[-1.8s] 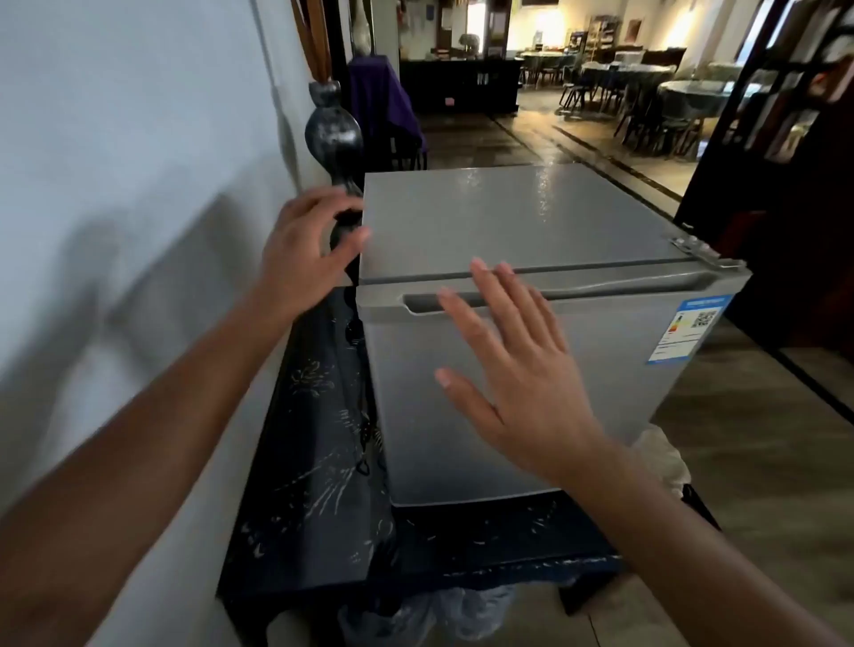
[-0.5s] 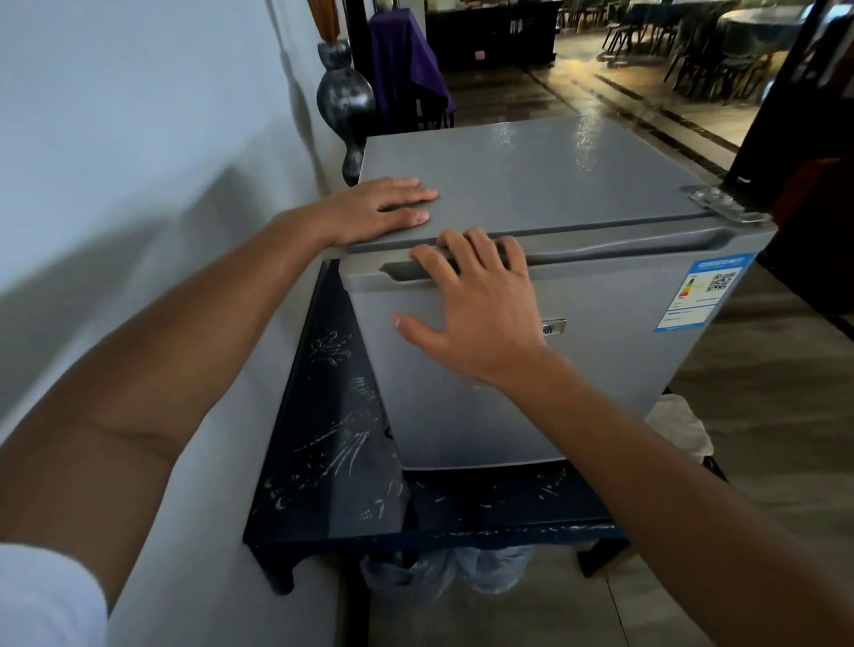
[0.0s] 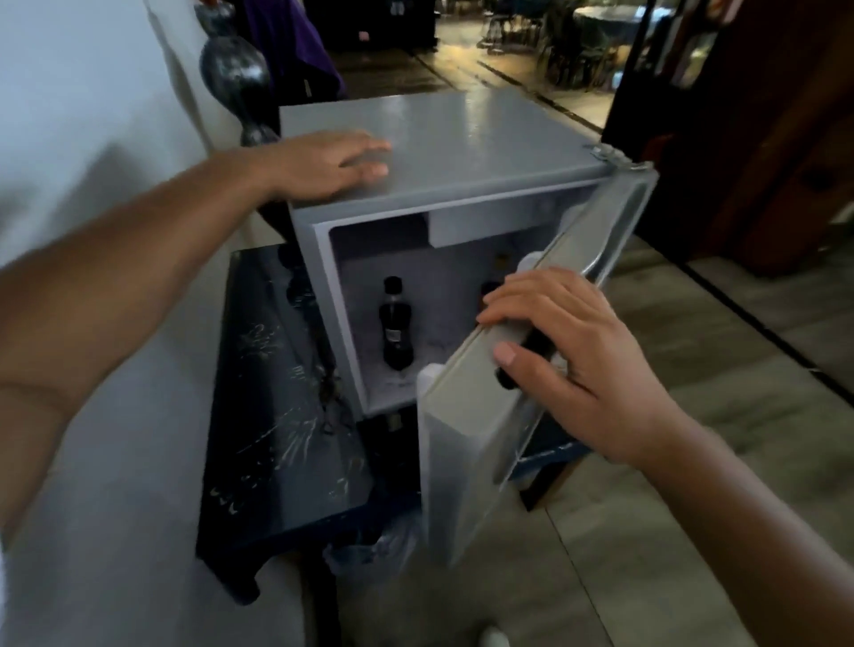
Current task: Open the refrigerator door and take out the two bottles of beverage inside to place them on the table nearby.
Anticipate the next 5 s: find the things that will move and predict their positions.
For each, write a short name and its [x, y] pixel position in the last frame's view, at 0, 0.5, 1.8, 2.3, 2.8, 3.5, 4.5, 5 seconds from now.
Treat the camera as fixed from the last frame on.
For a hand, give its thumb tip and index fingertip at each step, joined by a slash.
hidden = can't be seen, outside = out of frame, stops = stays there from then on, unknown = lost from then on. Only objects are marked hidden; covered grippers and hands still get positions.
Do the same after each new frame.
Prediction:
gray mini fridge door: [534, 358] [669, 429] [787, 374] [628, 409] stops
dark soda bottle with black cap: [396, 326] [396, 326] [396, 326] [396, 326] [396, 326] [403, 324] [410, 399] [309, 476]
cola bottle with yellow cap and red label: [495, 283] [495, 283] [495, 283] [495, 283] [495, 283] [499, 257] [513, 344] [373, 411]
left hand: [382, 172]/[385, 146] [425, 190]/[427, 156] [436, 180]/[432, 163] [427, 288]/[427, 270] [430, 325]/[417, 295] [415, 306]/[396, 269] [432, 393]/[388, 346] [321, 470]/[277, 418]
right hand: [498, 341]/[484, 317] [694, 402]/[738, 343] [848, 292]/outside [634, 380]/[640, 347] [499, 338]/[504, 297] [491, 299]/[494, 265] [483, 373]/[496, 328] [371, 446]/[365, 393]

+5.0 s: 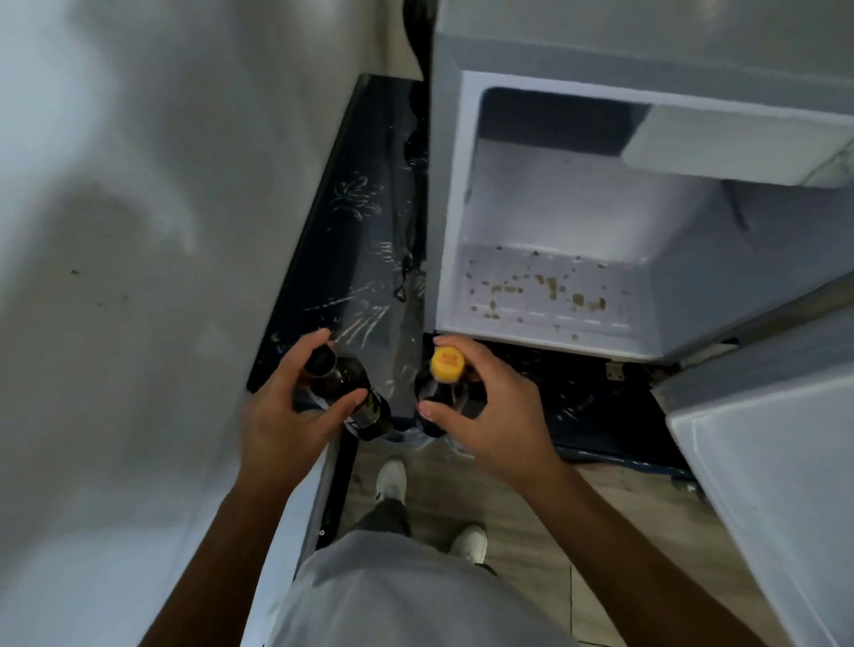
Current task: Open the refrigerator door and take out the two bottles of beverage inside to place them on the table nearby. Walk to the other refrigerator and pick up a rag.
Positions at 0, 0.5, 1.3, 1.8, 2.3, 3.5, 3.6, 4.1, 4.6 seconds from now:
dark soda bottle with black cap: [350, 392] [300, 306] [307, 301] [306, 298] [306, 298] hidden hidden hidden hidden
cola bottle with yellow cap and red label: [440, 392] [363, 312] [353, 299] [359, 301] [359, 301] hidden hidden hidden hidden
left hand: [362, 401]/[329, 330] [312, 302]/[288, 250] [314, 299]/[296, 248] [366, 397]/[360, 382] [491, 565]/[480, 543] outside outside outside outside
right hand: [424, 406]/[441, 341] [339, 308]/[361, 271] [343, 300]/[350, 238] [441, 418]/[447, 391] outside outside outside outside outside

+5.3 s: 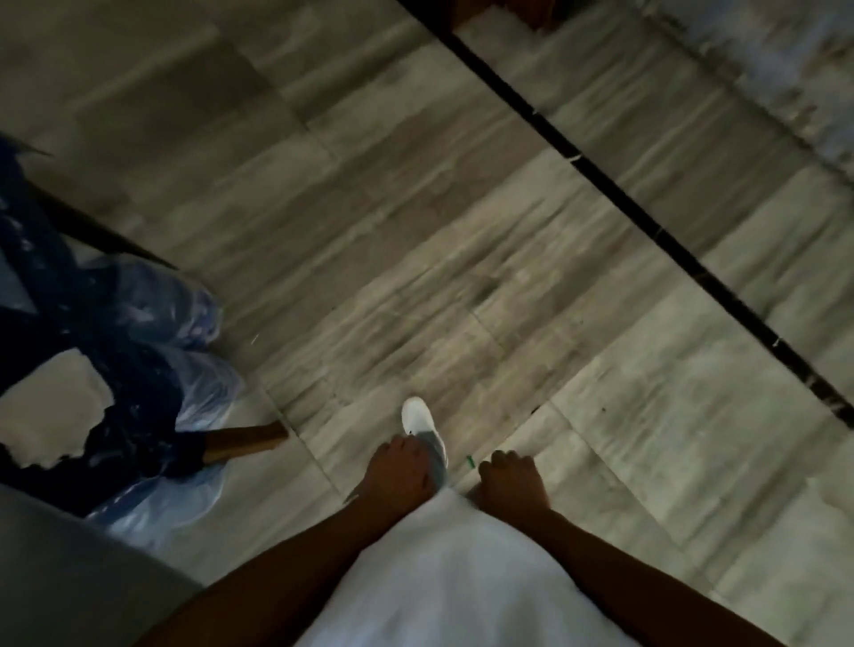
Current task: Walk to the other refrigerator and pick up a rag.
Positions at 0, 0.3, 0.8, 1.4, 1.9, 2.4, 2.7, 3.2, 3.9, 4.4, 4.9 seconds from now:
beige rag: [53, 407] [53, 407] [53, 407] [53, 407] [53, 407] [41, 396] [70, 400] [84, 395] outside outside [127, 372]
left hand: [421, 489]/[408, 493] [381, 405]/[370, 408] [309, 293]/[294, 298] [170, 324]/[176, 337] [166, 318]/[175, 332] [15, 396]/outside [23, 425]/[8, 443] [48, 417]/[46, 430] outside outside [90, 317]/[78, 382]
right hand: [487, 517]/[498, 506] [438, 378]/[448, 379] [344, 257]/[351, 259] [186, 265]/[186, 266] [147, 267]/[154, 271] [3, 371]/outside [17, 386]/outside [20, 376]/[4, 383] outside outside outside

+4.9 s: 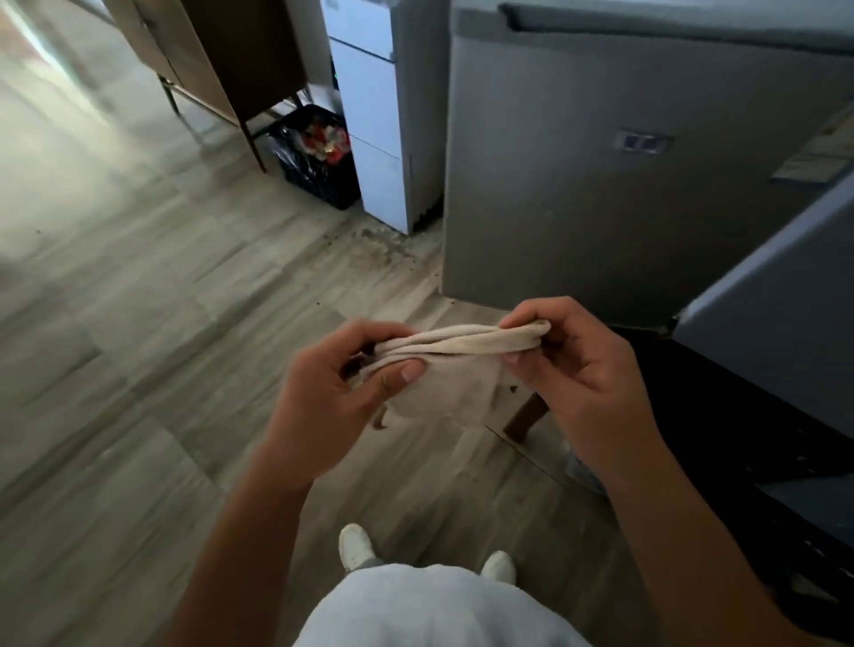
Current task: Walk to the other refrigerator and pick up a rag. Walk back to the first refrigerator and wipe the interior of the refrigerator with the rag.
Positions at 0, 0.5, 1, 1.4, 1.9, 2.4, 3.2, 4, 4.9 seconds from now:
beige rag: [450, 367] [247, 304] [227, 180] [289, 105] [391, 31] [519, 12] [663, 22] [784, 23] [763, 193]
left hand: [420, 367]/[415, 330] [163, 264]/[157, 251] [192, 156]/[182, 122] [251, 66]/[246, 57] outside outside outside outside outside
right hand: [504, 355]/[502, 334] [223, 291]/[247, 251] [221, 130]/[219, 129] [289, 56]/[283, 51] outside outside outside outside [799, 166]/[816, 158]

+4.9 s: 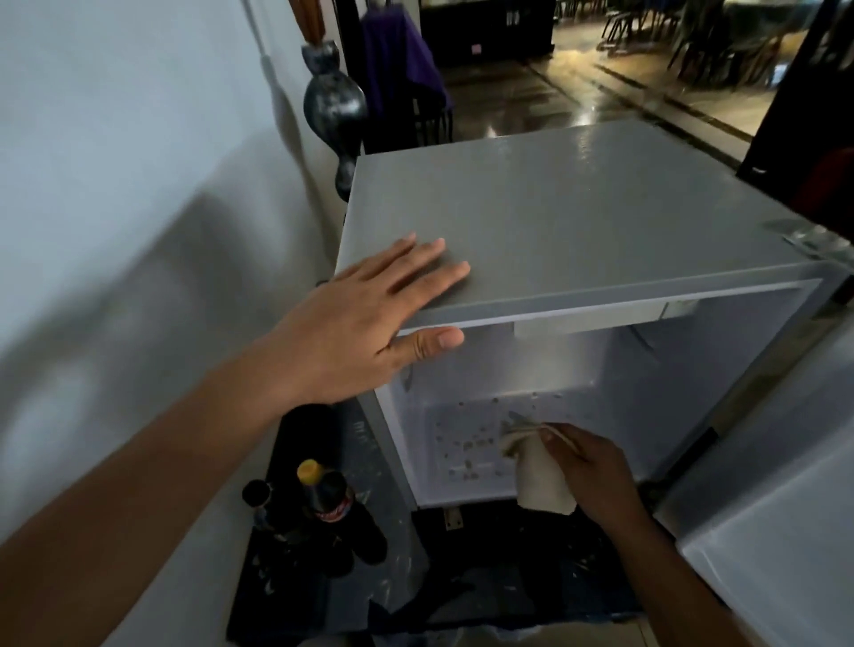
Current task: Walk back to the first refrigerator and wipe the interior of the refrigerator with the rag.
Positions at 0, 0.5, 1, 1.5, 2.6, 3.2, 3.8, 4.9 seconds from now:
beige rag: [539, 467] [501, 457] [592, 451] [511, 440] [527, 448] [537, 414] [573, 428] [457, 465]
left hand: [456, 330]/[463, 255] [472, 297]/[478, 247] [490, 293]/[503, 240] stops
right hand: [544, 441]/[533, 429] [474, 478]/[481, 481] [562, 467]/[575, 455] [479, 456]/[488, 450] [491, 460]/[499, 436] [501, 432]/[514, 408] [539, 444]/[560, 420] [437, 497]/[431, 480]

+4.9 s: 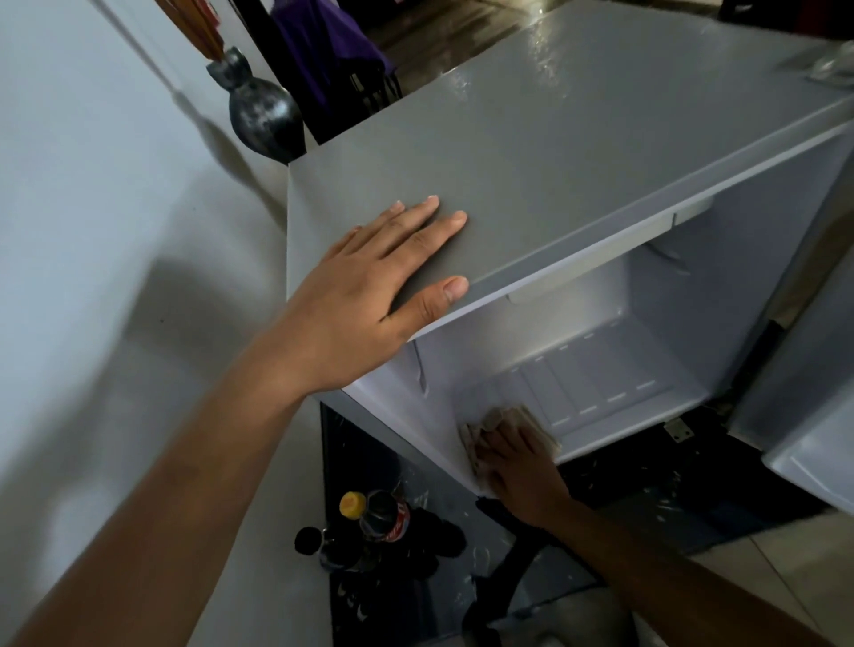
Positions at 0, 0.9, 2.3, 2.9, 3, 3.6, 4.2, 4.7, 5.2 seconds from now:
beige rag: [504, 443] [505, 444] [482, 327] [479, 313] [485, 313] [492, 307] [560, 291] [513, 302] [573, 287]
left hand: [454, 279]/[458, 208] [452, 278]/[454, 210] [461, 264]/[477, 209] [460, 266]/[480, 212] [463, 271]/[486, 212] [476, 335]/[515, 230] [484, 378]/[530, 245] [480, 390]/[522, 242] [483, 376]/[523, 239]
right hand: [494, 482]/[484, 465] [492, 478]/[483, 463] [474, 348]/[478, 325] [449, 339]/[465, 307] [457, 335]/[475, 302] [459, 327]/[481, 296] [525, 288]/[576, 283] [471, 301]/[521, 282] [535, 281]/[579, 270]

